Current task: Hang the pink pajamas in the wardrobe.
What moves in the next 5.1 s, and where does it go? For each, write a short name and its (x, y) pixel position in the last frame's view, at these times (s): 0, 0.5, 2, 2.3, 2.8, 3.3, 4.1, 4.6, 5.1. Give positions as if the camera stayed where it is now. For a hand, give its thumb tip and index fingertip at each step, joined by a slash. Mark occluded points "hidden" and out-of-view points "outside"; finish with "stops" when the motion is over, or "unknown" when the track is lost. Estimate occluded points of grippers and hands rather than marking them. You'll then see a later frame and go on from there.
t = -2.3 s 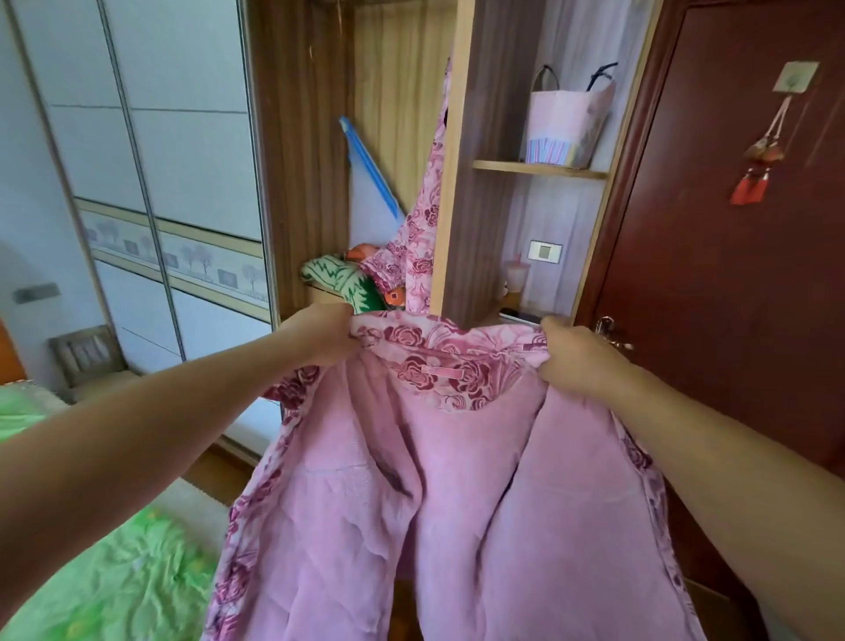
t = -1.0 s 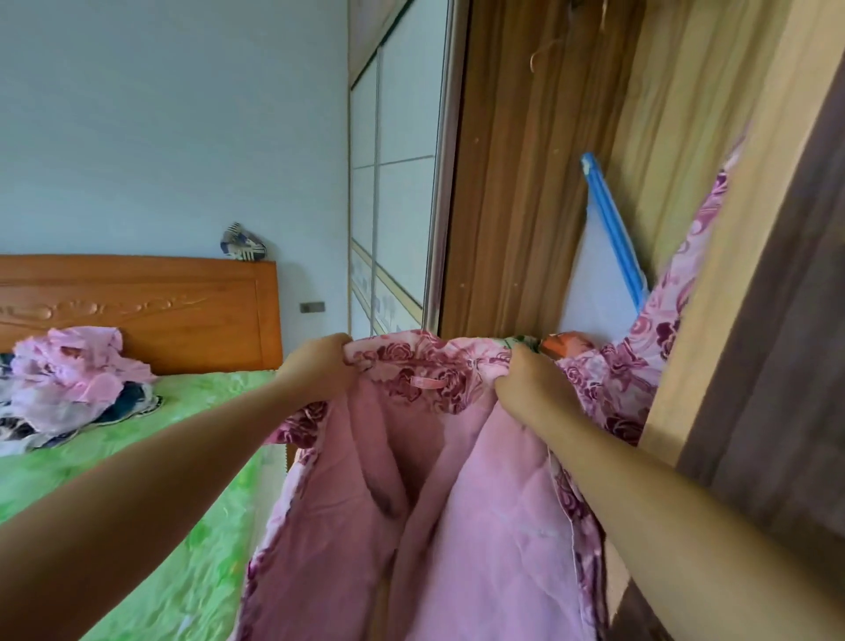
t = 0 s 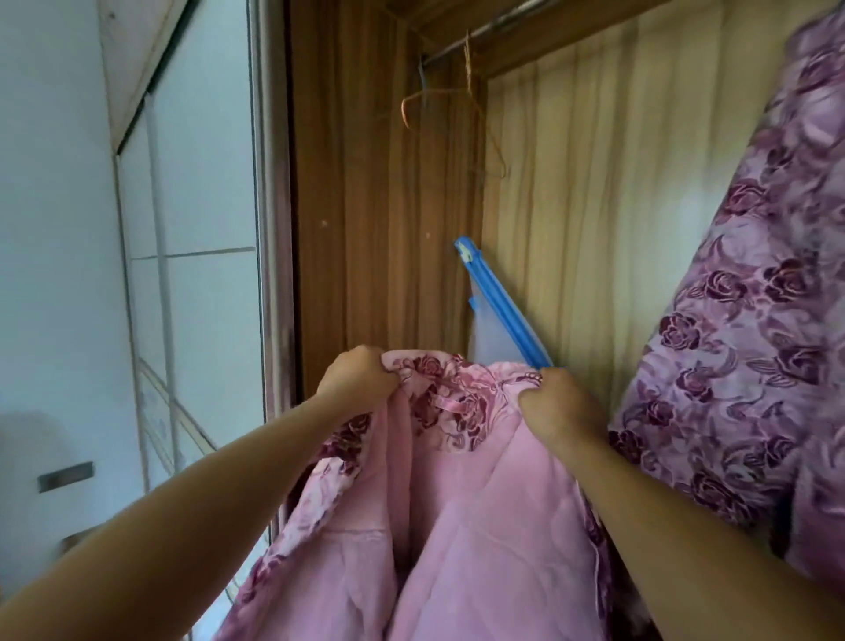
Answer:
pink floral pajama top: (442, 509) (446, 350) (462, 362) stops
orange wire hanger: (456, 119) (456, 119) (456, 119) (456, 119) (438, 108) (454, 112) (477, 170) (515, 304) (490, 363)
left hand: (398, 372)/(388, 383) (458, 272)/(454, 276) (475, 357)/(471, 345) (474, 241)/(465, 244) (411, 81)/(387, 101) (394, 69)/(402, 77) (403, 133)/(424, 129) (477, 289)/(466, 265) (499, 312)/(490, 326)
right hand: (533, 393)/(537, 392) (610, 290)/(611, 289) (536, 348)/(558, 340) (530, 223)/(551, 218) (533, 164)/(550, 170) (556, 191)/(572, 200) (507, 157)/(516, 173) (514, 259)/(512, 261) (524, 318)/(537, 321)

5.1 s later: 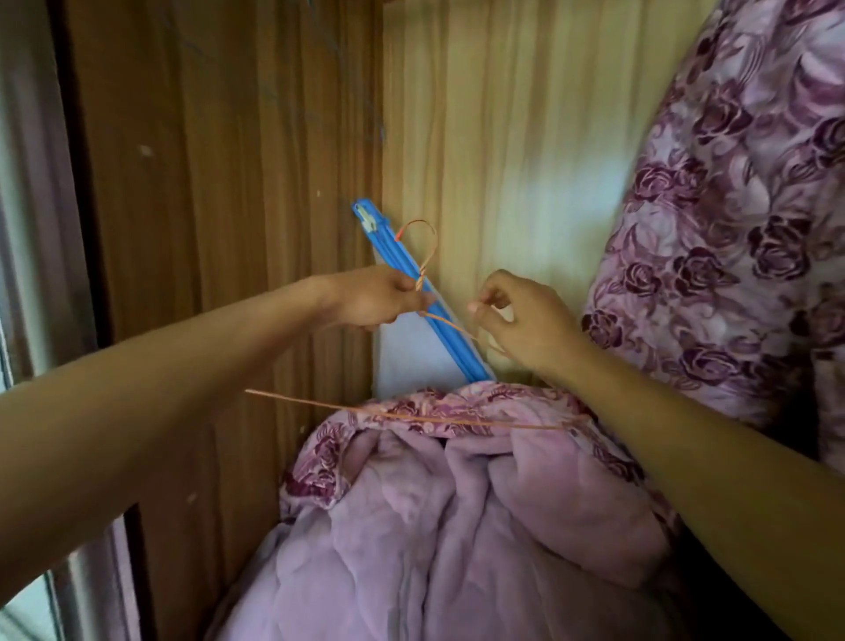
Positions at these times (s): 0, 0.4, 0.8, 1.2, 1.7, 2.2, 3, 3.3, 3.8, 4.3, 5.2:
pink floral pajama top: (456, 515) (453, 523) (467, 489) (447, 502) (435, 499) (439, 422) (432, 377) (445, 325) (458, 150) (613, 67) (760, 46)
orange wire hanger: (416, 363) (406, 376) (462, 379) (462, 395) (460, 402) (499, 295) (475, 258) (493, 225) (530, 21) outside outside
left hand: (435, 298)/(421, 317) (410, 328)/(400, 348) (477, 336)/(478, 336) (469, 356)/(470, 365) (368, 424)/(364, 416) (407, 267)/(393, 278) (452, 236)/(441, 255) (450, 214)/(431, 196) (473, 18)/outside outside outside
right hand: (469, 306)/(483, 309) (551, 424)/(550, 412) (507, 333)/(493, 320) (487, 398)/(493, 342) (504, 385)/(498, 344) (539, 289)/(546, 246) (525, 254)/(519, 201) (525, 191)/(540, 161) (585, 4)/outside outside outside

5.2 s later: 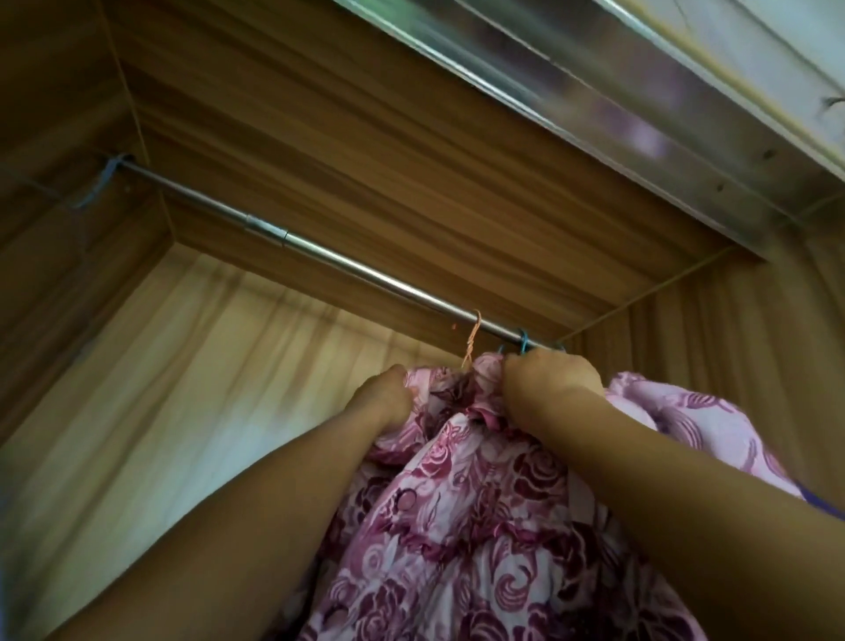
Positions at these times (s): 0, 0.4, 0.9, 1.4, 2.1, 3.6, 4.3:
pink floral pajama top: (469, 515) (444, 581) (428, 632) outside outside outside hidden
left hand: (413, 387)/(401, 371) (418, 461)/(384, 383) (365, 489)/(391, 455) outside/(396, 547) outside/(394, 637) unknown
right hand: (515, 376)/(509, 364) (456, 470)/(442, 439) (453, 532)/(448, 476) outside/(609, 586) outside unknown

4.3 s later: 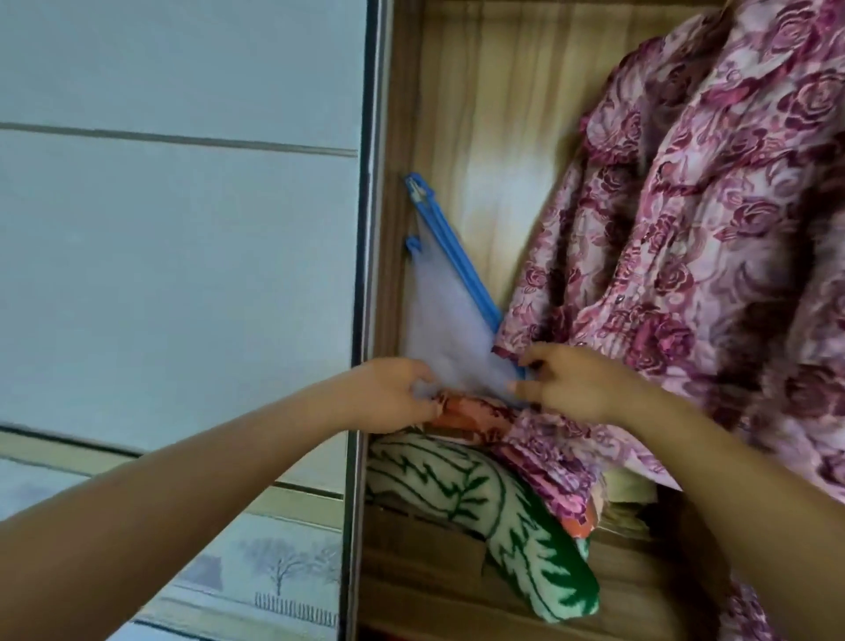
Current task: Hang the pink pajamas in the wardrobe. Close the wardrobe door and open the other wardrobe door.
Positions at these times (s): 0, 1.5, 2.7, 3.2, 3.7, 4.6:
white sliding wardrobe door with tree band: (178, 291) (356, 253) (611, 297) (636, 305) (645, 315) (668, 382)
left hand: (446, 406)/(442, 386) (517, 439)/(563, 390) (830, 483)/outside outside outside outside
right hand: (506, 386)/(516, 366) (556, 194)/(593, 108) outside outside outside outside/(838, 604)

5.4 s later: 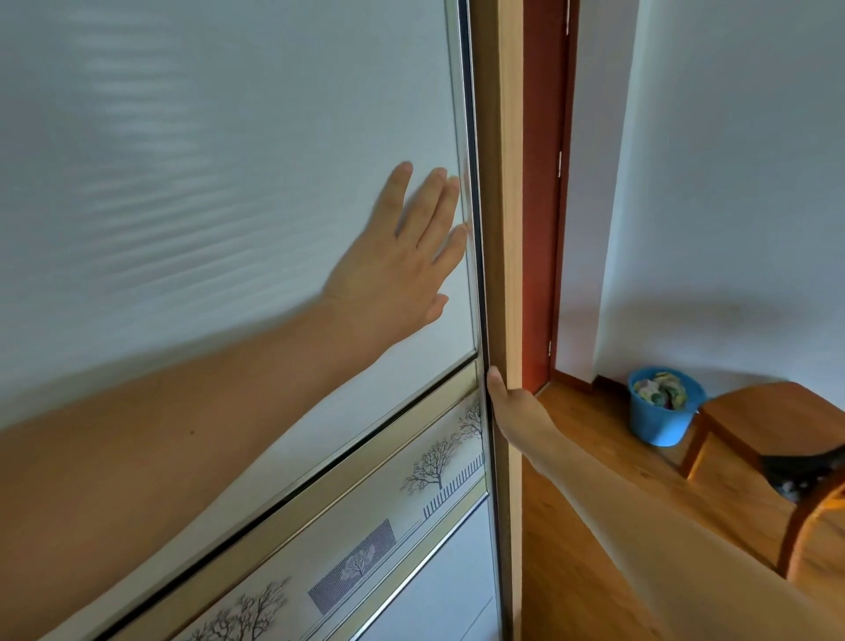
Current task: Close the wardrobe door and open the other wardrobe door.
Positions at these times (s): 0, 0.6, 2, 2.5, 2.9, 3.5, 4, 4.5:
white sliding wardrobe door with tree band: (251, 291) (262, 249) (140, 587) stops
left hand: (451, 289)/(469, 211) (464, 287)/(482, 206) outside outside outside outside outside unknown
right hand: (488, 364)/(483, 408) (478, 300)/(517, 264) outside/(367, 592) outside outside outside outside outside

